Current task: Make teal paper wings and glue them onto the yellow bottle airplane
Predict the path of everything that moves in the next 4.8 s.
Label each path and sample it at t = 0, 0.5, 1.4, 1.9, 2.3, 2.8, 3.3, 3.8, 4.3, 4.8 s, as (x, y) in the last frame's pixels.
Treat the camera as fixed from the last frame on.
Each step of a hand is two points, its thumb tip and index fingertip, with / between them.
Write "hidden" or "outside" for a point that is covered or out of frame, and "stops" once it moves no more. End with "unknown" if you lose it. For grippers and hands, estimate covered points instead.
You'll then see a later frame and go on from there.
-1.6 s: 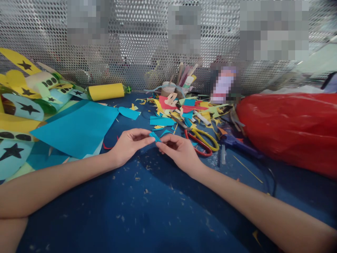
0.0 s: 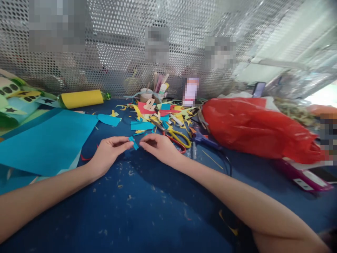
small folded teal paper strip: (134, 143) (133, 143) (134, 143) (129, 140) (128, 139) (128, 140) (129, 141) (129, 141) (129, 140) (127, 138)
blue hot glue gun: (204, 141) (200, 138) (209, 114) (155, 138) (153, 145) (153, 145) (153, 145) (153, 145) stops
left hand: (134, 143)/(132, 141) (133, 142)/(132, 141) (134, 143)/(133, 142) (130, 139)/(128, 138) (129, 139)/(127, 136) (130, 140)/(128, 136) (130, 140)/(128, 136) (130, 141)/(129, 136) (129, 140)/(129, 136) (128, 137)/(127, 134)
right hand: (141, 144)/(141, 146) (201, 140)/(199, 132) (189, 125)/(193, 124) (152, 143)/(152, 154) (147, 152)/(153, 161) (146, 152)/(152, 161) (146, 152)/(153, 163) (146, 153)/(154, 163) (146, 153)/(154, 163) (145, 153)/(151, 162)

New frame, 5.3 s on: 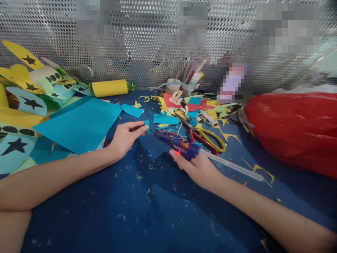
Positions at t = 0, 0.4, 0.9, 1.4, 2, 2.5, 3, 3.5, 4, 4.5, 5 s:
small folded teal paper strip: (148, 127) (150, 129) (148, 128) (147, 126) (151, 132) (152, 133) (148, 128) (149, 128) (148, 128) (150, 128) (160, 137)
blue hot glue gun: (178, 143) (179, 143) (178, 144) (177, 146) (180, 144) (181, 143) (177, 144) (249, 130) (245, 144) (258, 144) (258, 144)
left hand: (149, 126)/(148, 122) (151, 129)/(150, 126) (150, 128)/(148, 124) (148, 127)/(147, 123) (152, 132)/(151, 128) (153, 134)/(152, 129) (150, 127)/(148, 123) (149, 127)/(147, 123) (149, 127)/(148, 123) (151, 128)/(149, 124) (160, 139)/(158, 134)
right hand: (170, 150)/(175, 160) (170, 151)/(176, 161) (169, 151)/(179, 162) (169, 151)/(168, 151) (172, 149)/(174, 155) (172, 148)/(177, 158) (170, 150)/(178, 162) (235, 135)/(242, 133) (252, 149)/(246, 141) (162, 143)/(167, 137) (158, 146)/(163, 143)

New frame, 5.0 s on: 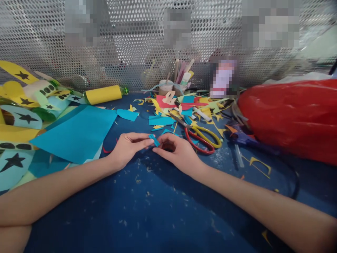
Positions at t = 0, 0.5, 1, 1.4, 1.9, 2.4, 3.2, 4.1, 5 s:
small folded teal paper strip: (154, 140) (153, 140) (154, 138) (154, 139) (154, 141) (157, 143) (158, 146) (156, 140) (155, 145)
left hand: (154, 141)/(152, 137) (153, 142)/(150, 137) (152, 141)/(150, 135) (152, 141)/(150, 137) (152, 143)/(151, 140) (153, 144)/(154, 141) (155, 147)/(157, 147) (151, 141)/(151, 140) (155, 146)/(154, 145)
right hand: (153, 149)/(158, 146) (157, 144)/(159, 144) (158, 144)/(160, 143) (158, 144)/(160, 144) (158, 143)/(160, 143) (159, 145)/(159, 142) (160, 147)/(159, 149) (161, 144)/(161, 141) (160, 147)/(157, 147)

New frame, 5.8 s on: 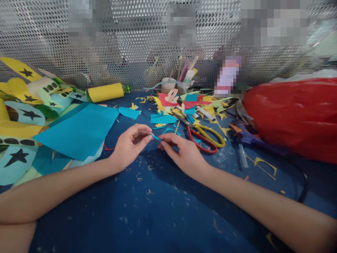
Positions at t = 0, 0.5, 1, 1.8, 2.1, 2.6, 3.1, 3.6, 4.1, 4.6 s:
rounded teal paper wing: (130, 113) (130, 113) (130, 113) (130, 113) (130, 113) (130, 116) (128, 107) (141, 125) (154, 148) (158, 138)
left hand: (152, 137)/(151, 133) (152, 137)/(152, 135) (156, 141)/(155, 139) (152, 137)/(151, 136) (153, 139)/(153, 137) (138, 119)/(139, 119) (129, 111)/(129, 113) (140, 117)/(144, 115) (155, 138)/(157, 137) (136, 122)/(141, 121)
right hand: (163, 143)/(157, 140) (161, 143)/(158, 137) (161, 143)/(160, 142) (162, 141)/(163, 142) (161, 142)/(162, 140) (161, 141)/(162, 140) (159, 143)/(160, 143) (167, 138)/(166, 139) (168, 131)/(166, 132) (165, 133)/(169, 141)

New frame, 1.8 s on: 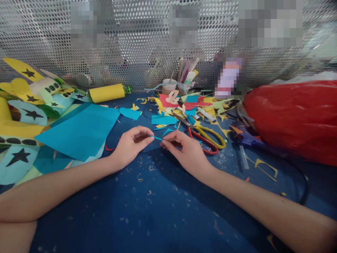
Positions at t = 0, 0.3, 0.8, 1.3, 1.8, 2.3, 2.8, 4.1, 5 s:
blue hot glue gun: (251, 140) (251, 140) (251, 140) (251, 140) (251, 140) (251, 140) (251, 140) (249, 139) (169, 151)
rounded teal paper wing: (131, 114) (131, 114) (131, 117) (129, 107) (143, 126) (156, 149) (159, 139) (151, 138) (148, 136)
left hand: (153, 138)/(153, 137) (155, 140)/(154, 138) (139, 120)/(140, 120) (130, 112)/(130, 113) (141, 118)/(145, 116) (156, 139)/(158, 137) (137, 123)/(142, 122) (149, 129)/(152, 127) (147, 129)/(145, 122)
right hand: (163, 142)/(164, 143) (162, 143)/(162, 141) (162, 142)/(162, 141) (160, 144)/(161, 143) (168, 139)/(167, 140) (169, 132)/(167, 133) (166, 134)/(170, 142) (253, 145)/(249, 137) (161, 159)/(165, 158)

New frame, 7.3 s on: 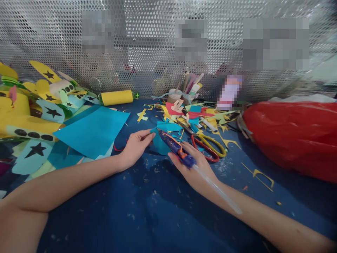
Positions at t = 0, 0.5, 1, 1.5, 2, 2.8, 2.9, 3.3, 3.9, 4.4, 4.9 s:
blue hot glue gun: (176, 148) (172, 152) (173, 152) (181, 146) (182, 145) (222, 137) (240, 142) (248, 147) (245, 148) stops
left hand: (157, 133)/(161, 134) (158, 135)/(160, 138) (159, 134)/(161, 137) (157, 133)/(160, 132) (156, 133)/(159, 132) (155, 131)/(158, 129) (155, 131)/(156, 128) (153, 130)/(152, 129) (154, 130)/(153, 130) (155, 131)/(156, 130) (157, 132)/(158, 133)
right hand: (168, 152)/(174, 155) (165, 154)/(167, 155) (166, 153)/(169, 156) (172, 147)/(178, 153) (173, 147)/(177, 151) (214, 141)/(218, 141) (229, 144)/(235, 144) (244, 153)/(248, 149) (171, 132)/(168, 134) (180, 139)/(178, 140) (180, 129)/(178, 128)

